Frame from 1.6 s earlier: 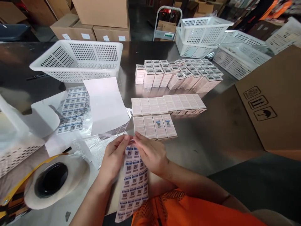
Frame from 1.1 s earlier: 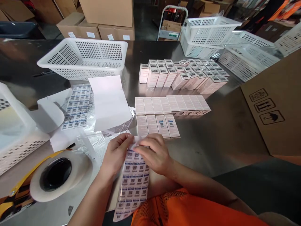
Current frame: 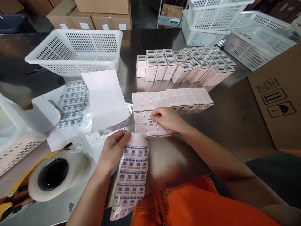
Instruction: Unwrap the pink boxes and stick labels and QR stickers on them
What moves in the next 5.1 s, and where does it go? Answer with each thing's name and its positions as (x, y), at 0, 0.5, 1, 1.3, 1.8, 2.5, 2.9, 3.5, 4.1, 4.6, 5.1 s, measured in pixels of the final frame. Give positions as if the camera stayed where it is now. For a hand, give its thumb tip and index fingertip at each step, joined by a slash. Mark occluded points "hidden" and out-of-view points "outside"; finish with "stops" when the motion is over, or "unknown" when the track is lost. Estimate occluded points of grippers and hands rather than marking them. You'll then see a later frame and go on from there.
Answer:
QR sticker sheet: (131, 175) (131, 176) (126, 169) (135, 164) (135, 169) (120, 177) (121, 179) (123, 178) (122, 179) (123, 178) (127, 170)
QR sticker: hidden hidden hidden hidden (146, 141) (141, 131) (142, 120) (141, 118) (140, 122) stops
left hand: (131, 131)/(130, 139) (132, 132)/(130, 140) (110, 124)/(109, 120) (126, 141)/(121, 122) (130, 145)/(128, 130) (125, 138)/(121, 141) (130, 141)/(128, 141) (132, 141)/(129, 143) (132, 142)/(131, 143) (132, 142)/(130, 144) (129, 137)/(126, 140)
right hand: (151, 117)/(153, 121) (152, 117)/(155, 111) (136, 154)/(132, 133) (142, 143)/(136, 127) (145, 142)/(142, 133) (143, 130)/(142, 129) (138, 114)/(143, 119) (137, 112)/(144, 116) (137, 117)/(144, 122) (138, 119)/(140, 122) (136, 132)/(134, 126)

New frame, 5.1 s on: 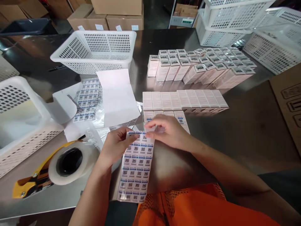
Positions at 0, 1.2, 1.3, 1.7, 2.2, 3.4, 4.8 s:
QR sticker sheet: (137, 166) (138, 163) (137, 163) (137, 166) (137, 165) (137, 166) (146, 164)
QR sticker: (144, 136) (148, 100) stops
QR sticker: hidden hidden hidden hidden (142, 133) (156, 100) (156, 100)
left hand: (139, 134)/(135, 137) (140, 131)/(136, 137) (140, 131)/(136, 137) (140, 131)/(137, 137) (137, 126)/(135, 136) stops
right hand: (146, 130)/(145, 125) (148, 96)/(148, 88) (148, 97)/(148, 88) (149, 99)/(154, 80) (142, 129)/(142, 133) (157, 96)/(158, 88) (166, 96)/(170, 99)

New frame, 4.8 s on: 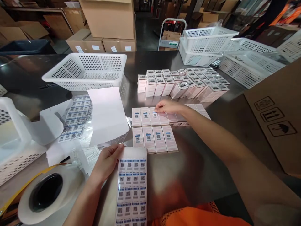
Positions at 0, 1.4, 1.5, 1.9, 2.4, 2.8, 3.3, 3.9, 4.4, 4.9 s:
QR sticker sheet: (132, 187) (129, 177) (132, 176) (132, 175) (132, 174) (132, 174) (131, 174) (132, 175) stops
QR sticker: hidden hidden (145, 149) (165, 118) (164, 114) stops
QR sticker: hidden hidden hidden hidden hidden hidden (135, 146) (172, 112) (171, 112) (169, 112)
left hand: (126, 144)/(125, 154) (126, 150)/(125, 144) (128, 151)/(126, 150) (129, 148)/(124, 150) (130, 147)/(125, 150) (129, 148)/(125, 150) (128, 148)/(123, 151) (129, 148)/(122, 152) (129, 148)/(122, 151) (129, 150)/(123, 153)
right hand: (154, 112)/(158, 114) (139, 154)/(136, 141) (142, 151)/(141, 146) (162, 119)/(161, 117) (161, 112)/(164, 114) (161, 113)/(162, 114) (136, 147)/(138, 143) (172, 107)/(177, 109) (170, 108)/(176, 112) (167, 111)/(174, 93)

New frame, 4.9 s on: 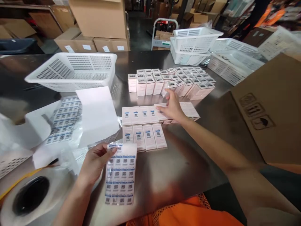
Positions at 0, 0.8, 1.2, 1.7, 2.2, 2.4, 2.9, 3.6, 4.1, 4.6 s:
QR sticker sheet: (121, 173) (126, 180) (124, 175) (125, 172) (124, 173) (122, 177) (186, 171) (198, 177) (197, 173) (202, 177)
QR sticker: hidden (126, 152) (159, 109) (171, 108) stops
QR sticker: hidden hidden hidden hidden hidden hidden (179, 146) (190, 108) (180, 108) (179, 108)
left hand: (118, 147)/(112, 152) (124, 153)/(119, 155) (122, 149)/(115, 154) (125, 149)/(117, 154) (123, 148)/(117, 154) (122, 148)/(114, 152) (179, 146)/(170, 151) (180, 142)/(177, 152) (185, 142)/(180, 153) (188, 146)/(184, 158)
right hand: (157, 109)/(164, 91) (131, 150)/(132, 152) (162, 106)/(162, 108) (170, 107)/(174, 109) (169, 107)/(171, 109) (170, 107)/(167, 100) (185, 148)/(183, 146) (191, 106)/(190, 109) (178, 106)/(184, 109) (176, 107)/(174, 97)

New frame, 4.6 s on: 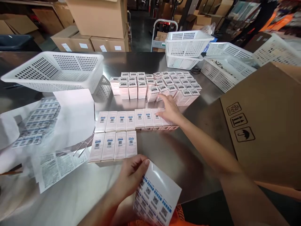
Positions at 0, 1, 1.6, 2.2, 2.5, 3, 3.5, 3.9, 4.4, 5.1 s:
QR sticker sheet: (157, 195) (153, 200) (166, 191) (165, 179) (165, 179) (163, 178) (162, 178) (160, 179) (173, 175) (175, 178)
QR sticker: (157, 115) (149, 117) (149, 116) (149, 115) (149, 115) (154, 115) (153, 115) (157, 116) stops
QR sticker: hidden hidden hidden hidden hidden hidden hidden hidden (187, 166) (192, 153)
left hand: (150, 159)/(148, 170) (148, 160)/(149, 171) (161, 147)/(163, 151) (157, 142)/(159, 144) (157, 142)/(158, 144) (156, 142)/(157, 143) (156, 143)/(158, 144) (156, 140)/(158, 145) (162, 144)/(159, 140) (173, 153)/(165, 154)
right hand: (155, 114)/(154, 103) (148, 117)/(148, 116) (148, 117)/(148, 116) (148, 118)/(145, 115) (148, 117)/(146, 117) (151, 116)/(148, 116) (149, 115)/(148, 116) (164, 148)/(164, 132) (184, 166)/(187, 153) (193, 152)/(193, 153)

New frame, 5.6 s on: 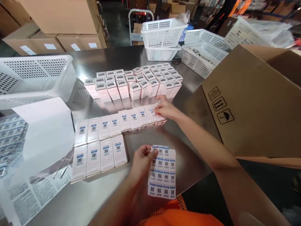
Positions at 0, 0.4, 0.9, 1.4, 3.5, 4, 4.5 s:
QR sticker sheet: (162, 172) (160, 176) (162, 178) (163, 169) (160, 183) outside outside
QR sticker: hidden hidden hidden (163, 146) hidden (156, 113) (156, 113)
left hand: (161, 149)/(155, 151) (161, 148)/(155, 151) (160, 149)/(155, 151) (157, 147)/(152, 149) (161, 150)/(154, 151) (84, 200)/(87, 198) (6, 188)/(5, 172)
right hand: (153, 111)/(154, 99) (152, 110)/(154, 101) (151, 111)/(155, 100) (162, 149)/(162, 145) unknown

